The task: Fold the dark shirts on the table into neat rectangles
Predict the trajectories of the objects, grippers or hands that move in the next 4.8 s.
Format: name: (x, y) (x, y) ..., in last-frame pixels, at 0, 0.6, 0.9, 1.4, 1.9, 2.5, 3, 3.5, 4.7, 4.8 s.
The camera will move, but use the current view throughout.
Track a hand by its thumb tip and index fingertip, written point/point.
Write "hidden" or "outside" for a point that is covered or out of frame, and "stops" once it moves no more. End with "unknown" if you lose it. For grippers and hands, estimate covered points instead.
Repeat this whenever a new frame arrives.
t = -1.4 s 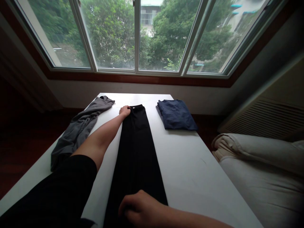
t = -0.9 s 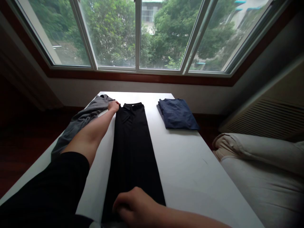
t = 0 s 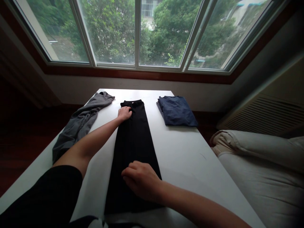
black shirt: (134, 144) (133, 146) (133, 146) (133, 146) (132, 149) (130, 182) (134, 149) (135, 143) stops
left hand: (131, 111)/(131, 109) (132, 122)/(130, 115) (128, 145)/(132, 135) (96, 220)/(119, 200) (103, 205)/(112, 209) outside (117, 128)/(120, 132) (119, 130)/(117, 128) (124, 134)/(127, 125) (128, 136)/(128, 127)
right hand: (123, 184)/(119, 178) (129, 203)/(119, 192) (162, 172)/(152, 172) (153, 186)/(141, 181) (155, 202)/(140, 203) outside (142, 128)/(140, 129) (145, 124)/(145, 120) (133, 133)/(134, 125) (134, 132)/(135, 125)

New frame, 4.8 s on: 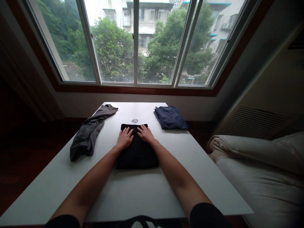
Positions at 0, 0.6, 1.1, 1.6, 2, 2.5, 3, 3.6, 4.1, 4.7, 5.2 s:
black shirt: (137, 148) (138, 147) (139, 144) (141, 143) (134, 137) (135, 137) (135, 136) (132, 137) stops
left hand: (133, 135)/(133, 129) (128, 134)/(126, 130) (131, 136)/(130, 130) (138, 142)/(138, 134) (129, 135)/(128, 130) (140, 143)/(139, 137) (143, 148)/(145, 140) (136, 138)/(136, 134) (134, 138)/(136, 134) (125, 134)/(127, 131) (125, 134)/(127, 131)
right hand: (138, 133)/(138, 128) (136, 134)/(135, 128) (143, 131)/(144, 126) (149, 129)/(150, 124) (138, 134)/(138, 129) (143, 131)/(143, 128) (144, 130)/(144, 128) (144, 131)/(144, 128) (143, 131)/(144, 128) (133, 136)/(133, 127) (132, 137)/(132, 131)

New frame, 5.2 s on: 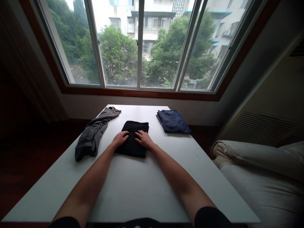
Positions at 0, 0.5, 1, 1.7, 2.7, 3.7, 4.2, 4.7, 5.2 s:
black shirt: (133, 139) (133, 139) (133, 138) (132, 137) (139, 128) (140, 125) (165, 144) (181, 98) (173, 121)
left hand: (128, 136)/(130, 133) (127, 136)/(130, 133) (125, 136)/(129, 133) (119, 132)/(123, 131) (131, 141)/(135, 133) (127, 121)/(128, 122) (145, 96)/(145, 98) (171, 97)/(170, 98) (166, 136)/(168, 131)
right hand: (135, 139)/(136, 133) (136, 140)/(136, 133) (136, 139)/(136, 133) (124, 150)/(123, 142) (136, 136)/(139, 133) (152, 121)/(151, 121) (173, 98)/(174, 99) (195, 96)/(193, 96) (181, 124)/(180, 123)

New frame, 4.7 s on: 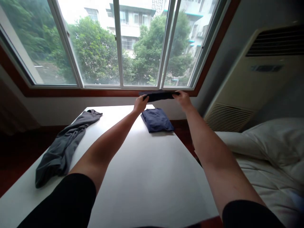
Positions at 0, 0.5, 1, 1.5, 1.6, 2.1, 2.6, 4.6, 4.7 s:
black shirt: (161, 96) (156, 120) stops
gray T-shirt: (66, 144) (66, 144) (66, 144) (77, 143) (90, 147) (108, 166) (108, 166) (104, 160) (105, 160)
left hand: (149, 97)/(149, 98) (149, 137)/(151, 132) (96, 135)/(95, 131) (99, 147)/(101, 144) (115, 159)/(120, 155) (111, 157)/(111, 158) (107, 152)/(107, 143) (78, 149)/(71, 149) (79, 149)/(71, 146)
right hand: (172, 94)/(171, 95) (163, 123)/(162, 122) (133, 131)/(133, 129) (122, 138)/(123, 135) (124, 137)/(123, 134) (118, 145)/(113, 141) (119, 141)/(117, 139) (145, 124)/(145, 123) (140, 125)/(141, 123)

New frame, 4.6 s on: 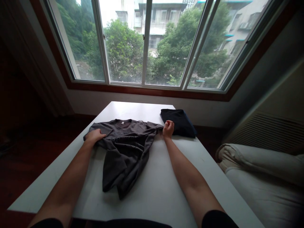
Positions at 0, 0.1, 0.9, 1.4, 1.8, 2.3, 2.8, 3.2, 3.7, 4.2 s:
left hand: (107, 134)/(101, 134) (107, 134)/(101, 131) (74, 132)/(72, 131) (95, 125)/(95, 123) (110, 133)/(110, 131) (112, 135)/(112, 131) (116, 137)/(119, 134) (121, 139)/(123, 138) (119, 136)/(121, 136) (118, 134)/(117, 135)
right hand: (168, 122)/(167, 122) (163, 122)/(163, 121) (164, 125)/(163, 127) (154, 126)/(154, 127) (141, 136)/(140, 135) stops

